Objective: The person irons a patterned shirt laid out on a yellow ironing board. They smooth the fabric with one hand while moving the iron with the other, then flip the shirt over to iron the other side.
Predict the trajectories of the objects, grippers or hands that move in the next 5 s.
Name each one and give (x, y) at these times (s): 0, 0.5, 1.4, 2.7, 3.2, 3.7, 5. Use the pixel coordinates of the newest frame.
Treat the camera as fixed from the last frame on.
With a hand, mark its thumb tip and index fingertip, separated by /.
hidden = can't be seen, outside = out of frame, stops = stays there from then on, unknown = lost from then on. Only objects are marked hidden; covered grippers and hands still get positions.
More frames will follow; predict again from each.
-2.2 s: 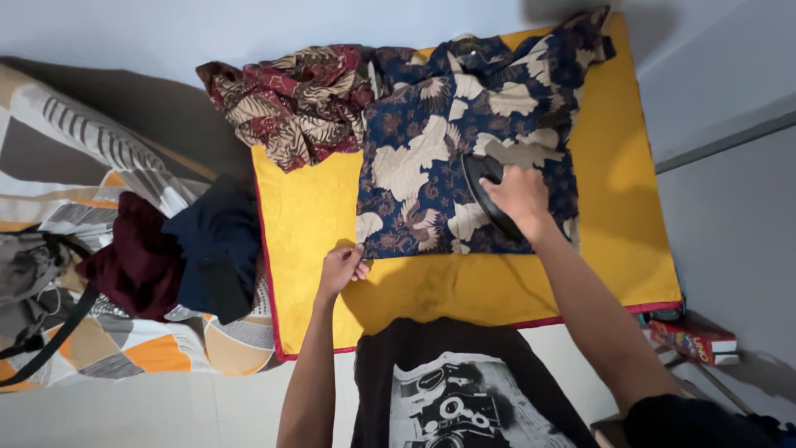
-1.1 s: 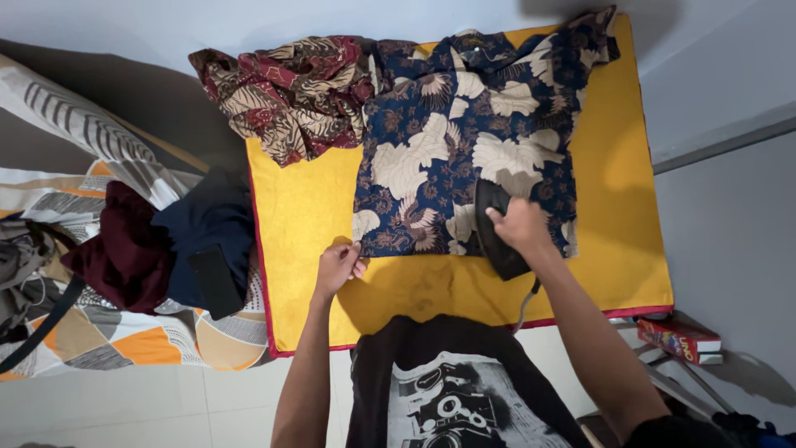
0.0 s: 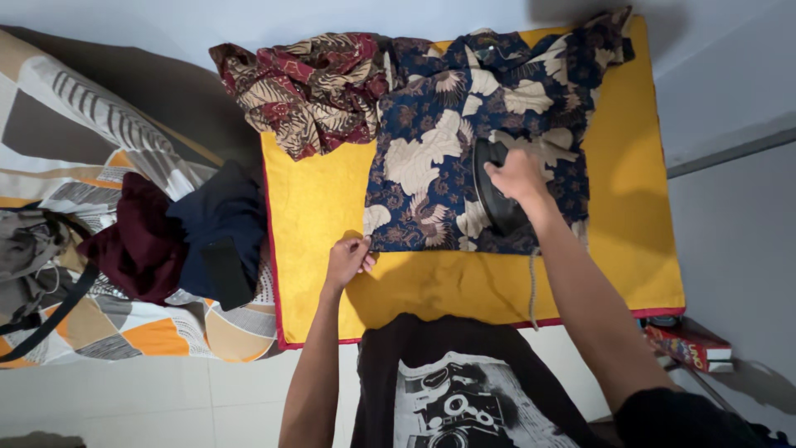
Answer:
black clothes iron: (498, 185) (503, 225) (427, 210) (441, 243) (532, 207) (522, 221) (521, 249)
left hand: (368, 239)/(371, 253) (369, 238)/(372, 253) (354, 235)/(358, 242) stops
right hand: (487, 168)/(506, 186) (488, 207)/(512, 211) (416, 184)/(415, 201) (431, 213)/(431, 227) (517, 181)/(535, 203) (506, 204)/(530, 202) (504, 234)/(523, 228)

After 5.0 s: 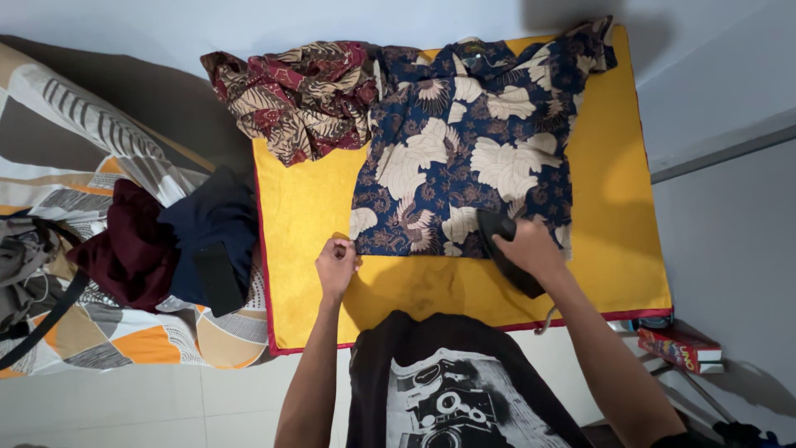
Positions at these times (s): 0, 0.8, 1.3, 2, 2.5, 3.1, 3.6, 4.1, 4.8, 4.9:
black clothes iron: (511, 251) (500, 207) (552, 224) (505, 254) (510, 223) (513, 206) (545, 221) (514, 188) stops
right hand: (494, 237)/(513, 231) (487, 189)/(509, 190) (542, 204)/(570, 202) (490, 259)/(502, 245) (492, 209)/(511, 198) (509, 197)/(533, 183) (543, 213)/(562, 197) (508, 183)/(527, 162) (510, 172)/(525, 146) (512, 178)/(529, 153)

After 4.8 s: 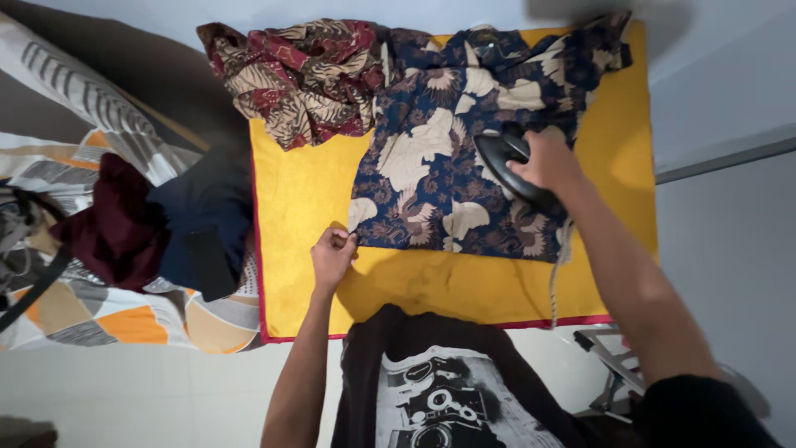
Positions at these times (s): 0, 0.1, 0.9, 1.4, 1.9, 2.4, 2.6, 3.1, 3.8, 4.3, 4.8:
black clothes iron: (515, 169) (516, 175) (548, 190) (524, 180) (511, 172) (523, 182) (521, 182) (522, 180) (521, 182) (507, 181) (501, 182)
left hand: (354, 236)/(348, 238) (355, 235)/(348, 238) (352, 233)/(346, 236) (353, 233)/(347, 236) (353, 233)/(346, 236) (373, 226)/(364, 218) (447, 201)/(450, 176) (470, 182)/(478, 146) (467, 186)/(477, 149) (430, 245)/(442, 218) (364, 261)/(366, 233)
right hand: (510, 164)/(527, 137) (512, 170)/(531, 145) (542, 181)/(565, 161) (518, 173)/(536, 147) (505, 167)/(523, 136) (519, 169)/(548, 155) (520, 170)/(546, 160) (521, 172)/(545, 168) (519, 174)/(545, 166) (502, 174)/(520, 157) (495, 174)/(514, 152)

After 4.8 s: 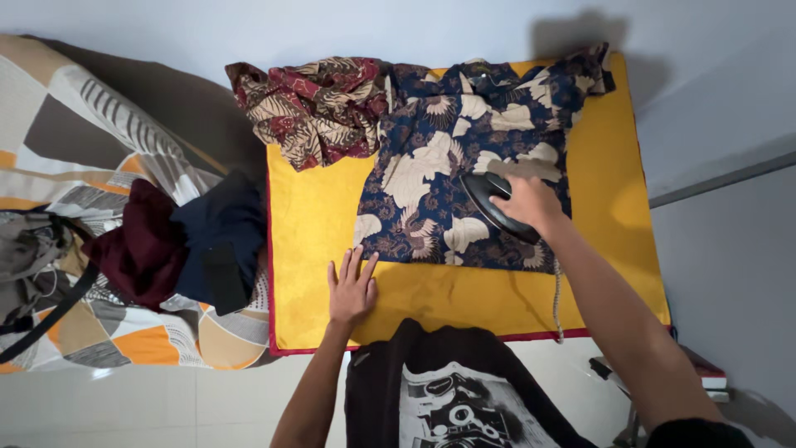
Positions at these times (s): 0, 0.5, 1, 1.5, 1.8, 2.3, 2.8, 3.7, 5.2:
black clothes iron: (500, 205) (516, 227) (491, 232) (525, 227) (543, 237) (506, 220) (529, 229) (532, 223) (526, 220)
right hand: (494, 197)/(511, 177) (508, 217)/(530, 205) (481, 212)/(491, 214) (523, 203)/(533, 208) (532, 214)/(546, 227) (494, 205)/(517, 204) (517, 217)/(535, 209) (518, 211)/(537, 205) (520, 204)/(540, 203)

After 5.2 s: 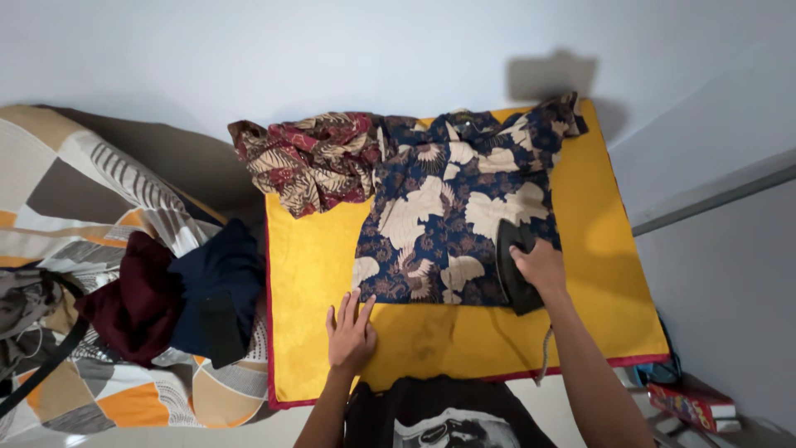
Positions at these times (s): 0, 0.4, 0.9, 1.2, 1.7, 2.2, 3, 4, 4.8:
black clothes iron: (519, 265) (519, 266) (521, 266) (500, 260) (488, 254) (494, 249) (554, 280) (593, 325) (610, 350)
left hand: (367, 326)/(371, 298) (367, 323)/(369, 295) (368, 320)/(367, 293) (367, 295)/(353, 271) (369, 293)/(355, 268) (368, 294)/(354, 270) (368, 298)/(356, 273) (371, 289)/(366, 287) (452, 279)/(435, 266)
right hand: (512, 250)/(531, 248) (510, 247)/(526, 246) (512, 238)/(518, 257) (492, 226)/(499, 250) (476, 241)/(496, 245) (485, 234)/(504, 246) (542, 261)/(562, 265) (587, 297)/(612, 301) (379, 262)/(378, 259)

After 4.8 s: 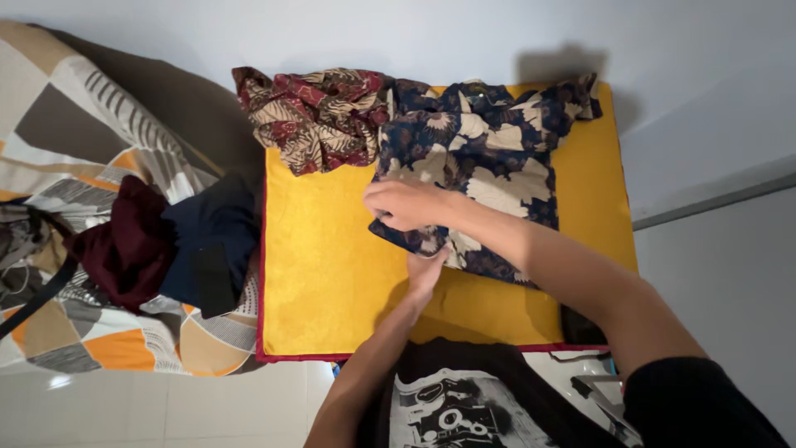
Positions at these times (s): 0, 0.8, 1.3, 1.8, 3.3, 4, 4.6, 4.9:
navy and cream patterned shirt: (470, 183) (500, 168) (463, 206) outside (441, 166) (440, 185) (440, 200) (439, 204)
left hand: (449, 244)/(433, 231) (334, 258)/(336, 232) (335, 225)/(323, 215) outside (358, 211)/(372, 214) (343, 253)/(347, 254) (354, 306)/(340, 300) (333, 252)/(314, 244)
right hand: (382, 213)/(382, 210) (753, 121)/(773, 113) (655, 117)/(648, 110) (757, 63)/(753, 60) (536, 207)/(531, 209) (539, 248)/(534, 254) (508, 320)/(515, 334) (533, 275)/(548, 288)

